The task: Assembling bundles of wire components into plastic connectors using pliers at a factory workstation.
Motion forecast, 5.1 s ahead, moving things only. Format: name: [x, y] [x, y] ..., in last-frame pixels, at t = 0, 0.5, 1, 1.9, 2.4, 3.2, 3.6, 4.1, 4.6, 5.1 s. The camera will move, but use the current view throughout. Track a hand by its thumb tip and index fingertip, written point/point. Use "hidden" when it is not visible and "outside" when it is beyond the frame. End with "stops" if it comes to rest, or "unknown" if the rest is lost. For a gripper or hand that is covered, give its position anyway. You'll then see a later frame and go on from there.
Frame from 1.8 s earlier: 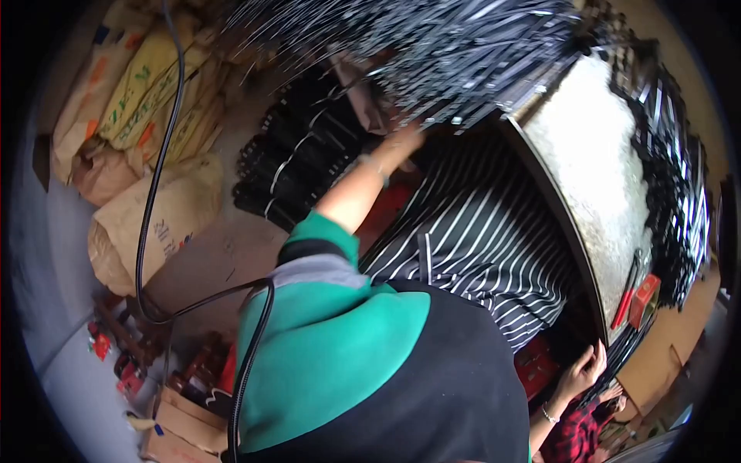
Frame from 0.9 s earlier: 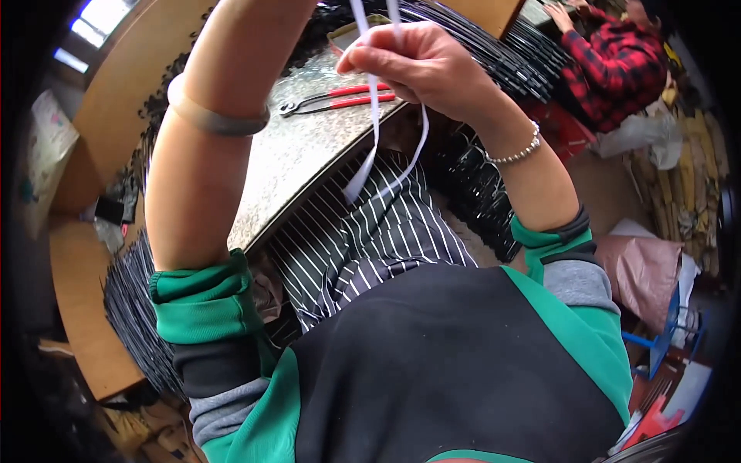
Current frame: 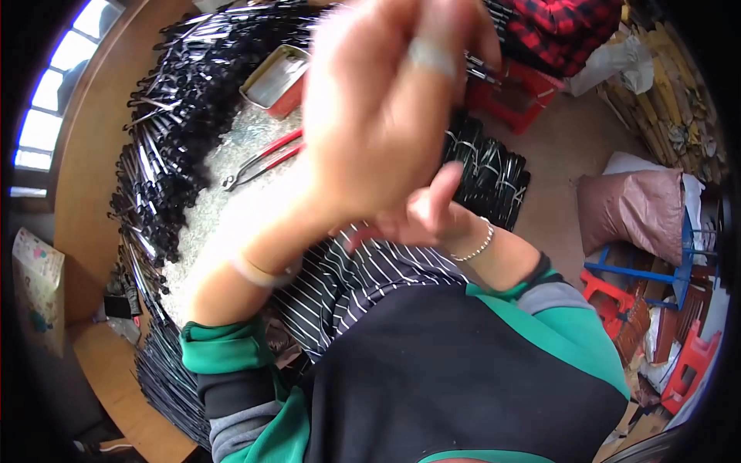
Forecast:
bundle of black metal ribs: [480, 52] [480, 52] [480, 52] [385, 23] hidden [93, 351] [178, 326] [191, 308] [185, 316] [194, 296]
white plastic tying strip: [364, 52] [394, 32] [380, 30] [391, 22] [247, 100] [224, 230] [223, 270] [228, 293] [206, 289] [194, 283]
left hand: [465, 0]/[466, 32] [364, 52]/[326, 57] [369, 29]/[323, 55] [366, 11]/[360, 32] [152, 130]/[153, 124] [170, 326]/[120, 285] [251, 281]/[231, 253] [195, 291]/[228, 300] [183, 272]/[193, 282] [227, 284]/[198, 233]
right hand: [443, 173]/[333, 188] [374, 11]/[376, 12] [376, 14]/[401, 28] [411, 19]/[399, 45] [255, 42]/[232, 52] [155, 189]/[157, 217] [163, 260]/[203, 249] [215, 274]/[217, 261] [192, 255]/[187, 251] [147, 296]/[178, 292]

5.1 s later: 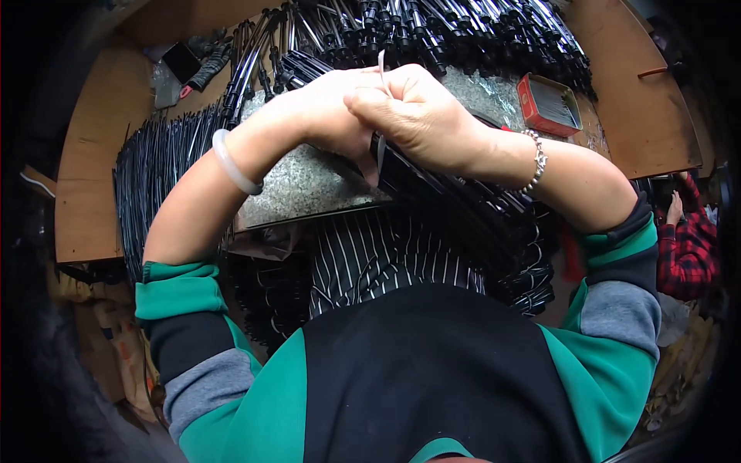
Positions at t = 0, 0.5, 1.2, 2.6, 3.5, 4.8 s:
bundle of black metal ribs: [411, 168] [406, 173] [391, 175] stops
white plastic tying strip: [381, 145] [402, 163] [406, 160] [391, 166] [383, 177] [389, 174]
left hand: [388, 177]/[415, 113] [400, 176]/[403, 126] [336, 96]/[355, 103] [309, 125]/[329, 148] [335, 129]/[367, 142] [382, 157]/[389, 146]
right hand: [343, 95]/[373, 135] [402, 106]/[418, 144] [408, 107]/[407, 140] [417, 110]/[451, 138] [388, 192]/[367, 158] [403, 156]/[400, 148]

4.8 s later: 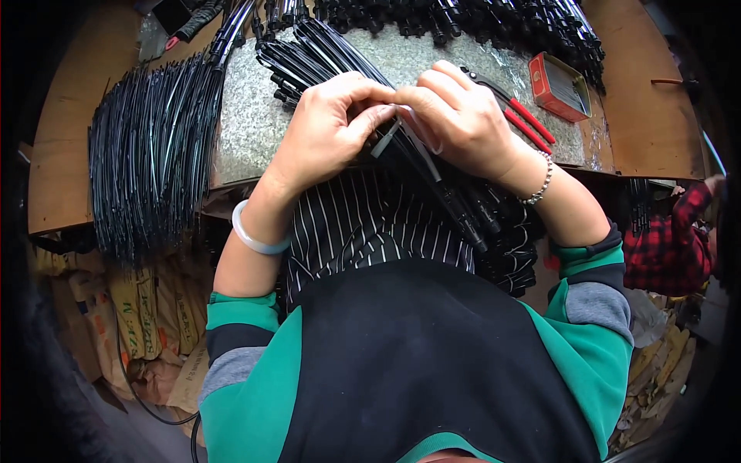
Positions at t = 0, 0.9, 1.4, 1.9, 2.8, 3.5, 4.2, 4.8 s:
bundle of black metal ribs: [388, 130] [408, 123] [395, 159] [262, 289] [270, 310] [267, 293] [265, 291] [226, 312]
white plastic tying strip: [390, 130] [412, 109] [372, 178] [193, 325] [268, 308] [264, 290] [264, 289] [198, 315]
left hand: [384, 110]/[392, 100] [331, 55]/[320, 30] [406, 228]/[422, 179] [299, 288]/[334, 254] [270, 309]/[271, 312] [263, 293]/[264, 308] [259, 291]/[265, 318] [310, 257]/[309, 254]
right hand: [408, 111]/[408, 100] [474, 192]/[453, 107] [490, 229]/[455, 154] [368, 283]/[317, 241] [305, 224]/[307, 215] [330, 211]/[333, 209] [335, 205]/[339, 206] [459, 150]/[469, 143]

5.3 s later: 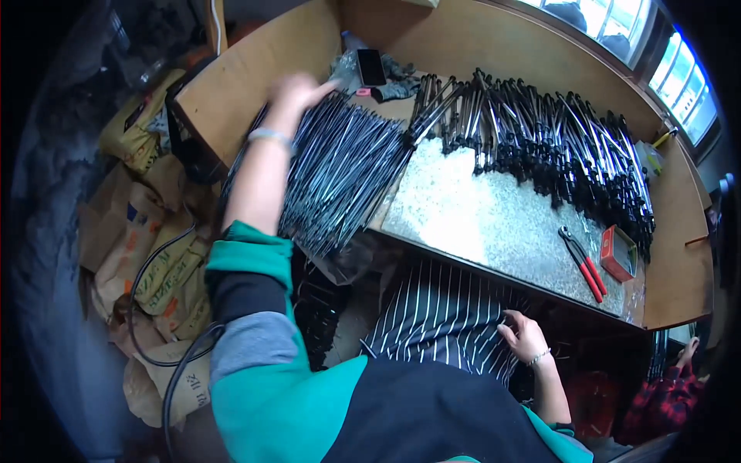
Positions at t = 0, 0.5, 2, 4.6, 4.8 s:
left hand: [340, 85]/[305, 95] [316, 127]/[280, 127] [207, 206]/[202, 209] [280, 88]/[273, 84] [279, 77]/[271, 73]
right hand: [501, 329]/[508, 314] [494, 317]/[494, 304] [525, 283]/[525, 274] [522, 275]/[523, 266] [521, 274]/[521, 265]

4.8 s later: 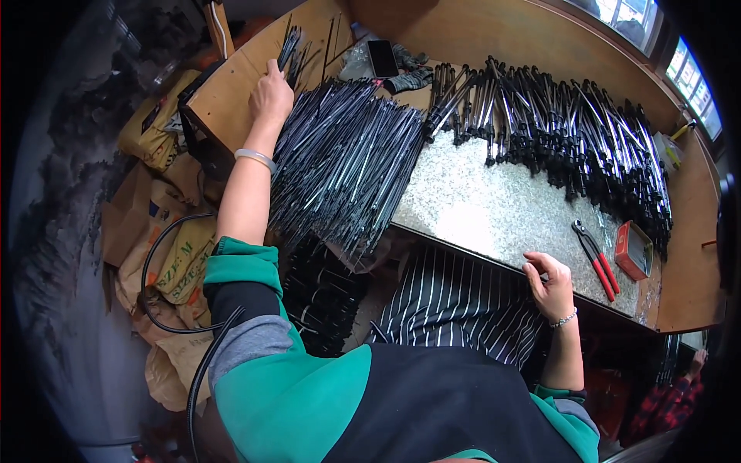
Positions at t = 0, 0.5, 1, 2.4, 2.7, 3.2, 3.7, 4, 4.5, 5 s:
handful of thin black hinged ribs: [286, 56] [325, 11] [575, 132] [513, 255] [519, 251] [548, 233] [556, 220] [546, 166] [571, 173] [580, 195]
left hand: [285, 76]/[277, 72] [335, 31]/[326, 41] [560, 175]/[560, 149] [497, 316]/[496, 335] [495, 316]/[495, 332] [520, 349]/[523, 340] [581, 195]/[560, 113] [555, 92]/[543, 52] [593, 162]/[577, 114] [582, 160]/[589, 128]
right hand: [529, 266]/[529, 256] [521, 240]/[524, 219] [527, 150]/[560, 107] [536, 303]/[531, 304] [556, 299]/[550, 286] [546, 321]/[544, 298] [558, 332]/[540, 309] [554, 317]/[546, 310] [569, 283]/[564, 252] [585, 263]/[567, 260]

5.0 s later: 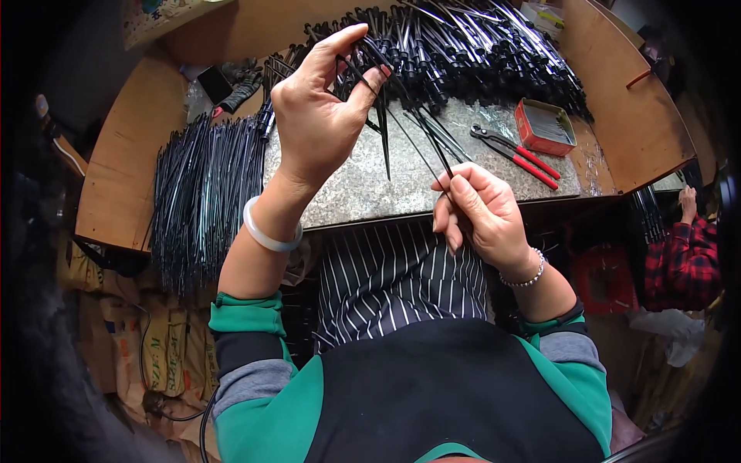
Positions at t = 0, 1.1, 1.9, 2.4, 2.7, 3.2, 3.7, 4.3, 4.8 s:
handful of thin black hinged ribs: [399, 110] [303, 133] [410, 122] [302, 80] [409, 86] [472, 116] [594, 143] [530, 124] [459, 120]
thin black hinged rib: [446, 141] [446, 141] [446, 141] [446, 141] [446, 141] [446, 141] [446, 141] [471, 168] [443, 133]
left hand: [381, 72]/[367, 34] [283, 84]/[271, 63] [389, 74]/[369, 33] outside [390, 37]/outside [461, 61]/[479, 37] [491, 231]/[487, 218] [506, 274]/[495, 300] [489, 310]/[470, 331]
right hand: [456, 178]/[432, 186] [520, 103]/[502, 106] [467, 150]/[436, 153] [525, 141]/[499, 144] [485, 152]/[453, 150] [495, 171]/[466, 180] [601, 147]/[567, 133] [557, 162]/[533, 149] [474, 166]/[443, 161]

